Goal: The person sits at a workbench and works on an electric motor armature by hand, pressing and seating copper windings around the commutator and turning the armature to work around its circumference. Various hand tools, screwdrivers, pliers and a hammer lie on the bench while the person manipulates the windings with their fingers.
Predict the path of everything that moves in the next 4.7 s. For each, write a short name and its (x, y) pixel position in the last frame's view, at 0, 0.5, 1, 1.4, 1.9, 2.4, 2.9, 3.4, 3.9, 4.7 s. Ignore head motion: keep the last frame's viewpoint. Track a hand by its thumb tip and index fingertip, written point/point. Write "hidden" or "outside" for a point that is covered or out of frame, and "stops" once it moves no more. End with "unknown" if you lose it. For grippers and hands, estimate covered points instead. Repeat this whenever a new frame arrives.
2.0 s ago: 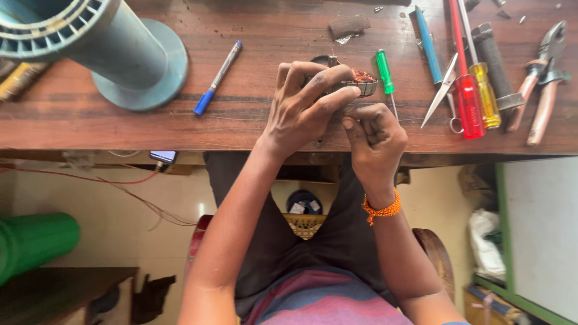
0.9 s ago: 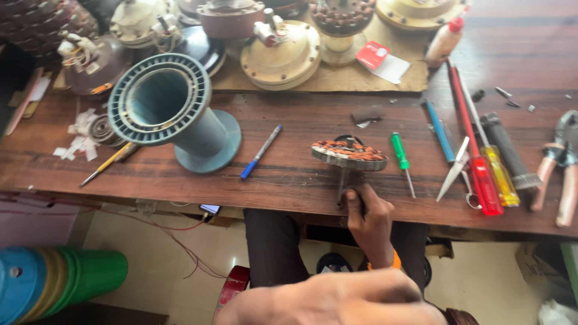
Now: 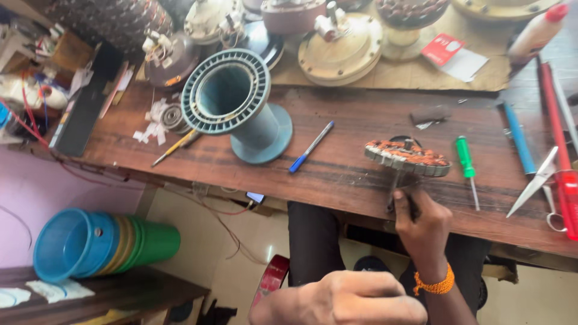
copper-wound motor armature with shaft: (407, 157) (404, 154) (406, 150) (408, 152) (414, 151) (405, 150) (394, 154) (397, 156) (401, 153) (409, 157)
left hand: outside/(400, 323) (378, 187)/(415, 180) (393, 176)/(414, 168) (409, 172)/(414, 167) (411, 173)/(413, 171) (400, 172)/(403, 170) (386, 182)/(388, 177) (384, 183)/(385, 178) (402, 182)/(401, 183) (416, 193)/(414, 189)
right hand: (398, 192)/(402, 194) (397, 190)/(397, 191) (399, 184)/(402, 179) (403, 188)/(408, 192) (435, 178)/(429, 190) (418, 178)/(419, 175) (414, 182)/(410, 186) (422, 189)/(416, 196) (425, 191)/(419, 196) outside

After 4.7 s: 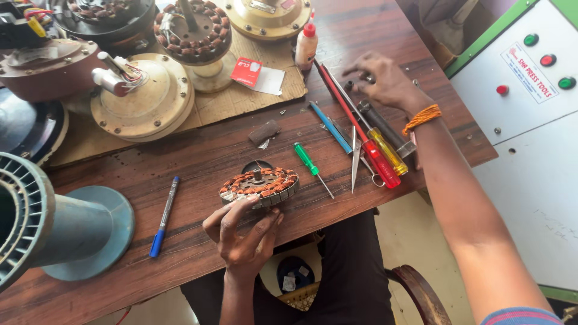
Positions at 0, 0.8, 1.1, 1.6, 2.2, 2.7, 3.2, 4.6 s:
copper-wound motor armature with shaft: (259, 187) (260, 197) (259, 198) (258, 199) (256, 199) (263, 191) stops
small dark cylindrical bushing: (349, 86) (321, 207) (319, 201) (319, 204) (324, 200) (334, 194) hidden (222, 140)
left hand: (279, 215)/(276, 213) (280, 230)/(274, 229) (277, 233)/(269, 232) (276, 239)/(265, 234) (270, 237)/(262, 234) (278, 222)/(272, 222) (282, 213)/(277, 214) (272, 213)/(266, 218)
right hand: (352, 87)/(343, 76) (329, 209)/(318, 198) (329, 203)/(314, 196) (330, 204)/(314, 199) (334, 201)/(317, 193) (338, 197)/(329, 182) (232, 135)/(224, 130) (302, 234)/(302, 234)

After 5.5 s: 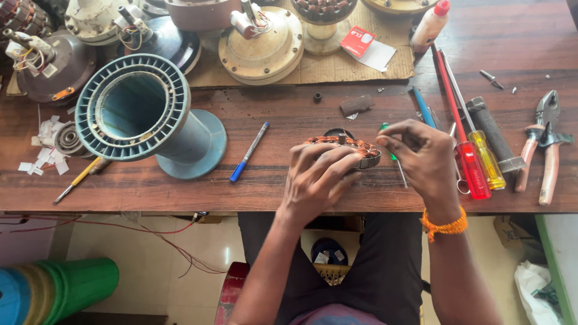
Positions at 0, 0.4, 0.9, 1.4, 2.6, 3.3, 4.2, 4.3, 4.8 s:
small dark cylindrical bushing: (317, 97) (317, 97) (317, 97) (317, 97) (317, 97) (465, 38) hidden hidden hidden
left hand: (357, 175)/(356, 156) (352, 173)/(360, 153) (342, 174)/(334, 176) (341, 168)/(332, 171) (349, 169)/(343, 170) (351, 177)/(344, 178) (346, 181)/(347, 183) (347, 181)/(347, 183) (352, 183)/(348, 183)
right hand: (380, 138)/(383, 134) (363, 189)/(366, 184) (366, 190)/(369, 185) (350, 137)/(350, 132) (332, 90)/(326, 80) (452, 27)/(459, 6) (449, 44)/(441, 22) (455, 52)/(439, 34) (451, 37)/(452, 27)

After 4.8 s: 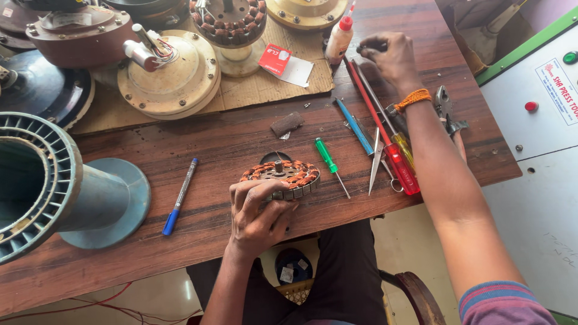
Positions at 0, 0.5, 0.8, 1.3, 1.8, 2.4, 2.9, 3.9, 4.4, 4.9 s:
left hand: (295, 204)/(291, 206) (292, 206)/(288, 208) (291, 205)/(288, 208) (295, 201)/(287, 204) (295, 194)/(288, 194) (293, 200)/(285, 203) (282, 193)/(274, 198) (289, 199)/(282, 202) (296, 197)/(306, 193) (286, 187)/(277, 194)
right hand: (357, 47)/(355, 37) (341, 53)/(345, 38) (350, 39)/(351, 33) (360, 25)/(359, 21) (257, 116)/(257, 113) (334, 216)/(324, 210) (304, 220)/(301, 214) (309, 166)/(309, 163) (301, 195)/(305, 194) (311, 188)/(312, 183)

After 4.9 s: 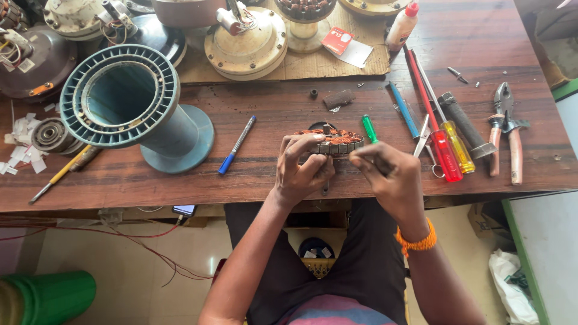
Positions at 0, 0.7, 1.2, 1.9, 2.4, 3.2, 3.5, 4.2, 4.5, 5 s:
left hand: (331, 156)/(321, 160) (345, 164)/(329, 161) (336, 166)/(341, 163) (333, 158)/(323, 163) (343, 162)/(345, 159) (332, 156)/(321, 161) (345, 163)/(331, 163) (338, 165)/(340, 165) (333, 156)/(322, 160) (337, 158)/(329, 157)
right hand: (354, 159)/(356, 155) (360, 147)/(362, 143) (345, 177)/(348, 176) (347, 128)/(346, 122) (354, 165)/(355, 163) (342, 142)/(343, 136) (356, 131)/(356, 127) (351, 175)/(355, 174) (350, 151)/(353, 148) (341, 129)/(343, 124)

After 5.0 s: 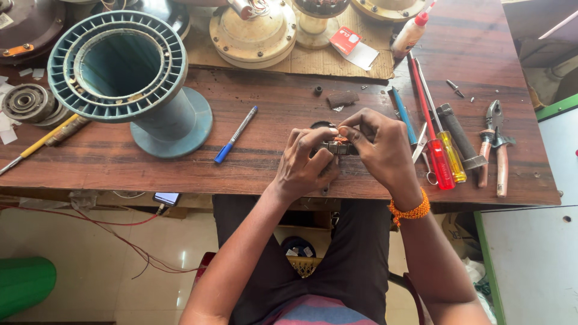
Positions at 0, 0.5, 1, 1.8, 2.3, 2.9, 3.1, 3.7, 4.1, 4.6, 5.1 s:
copper-wound motor armature with shaft: (331, 142) (334, 143) (333, 141) (333, 143) (332, 142) (332, 141) (333, 143) (336, 142) (335, 144) (327, 136) (322, 131)
left hand: (335, 158)/(328, 156) (347, 159)/(335, 157) (337, 158)/(327, 161) (348, 164)/(336, 161) (341, 165)/(346, 164) (335, 155)/(326, 156) (338, 160)/(326, 161) (344, 160)/(334, 159) (334, 157)/(340, 140) (302, 146)/(325, 116) (321, 158)/(343, 151)
right hand: (343, 128)/(345, 124) (365, 165)/(367, 162) (352, 176)/(355, 174) (368, 140)/(370, 137) (349, 173)/(352, 174) (344, 134)/(349, 133) (346, 130)/(351, 129) (367, 160)/(370, 158) (353, 167)/(352, 164) (345, 166)/(342, 160) (342, 169)/(337, 162)

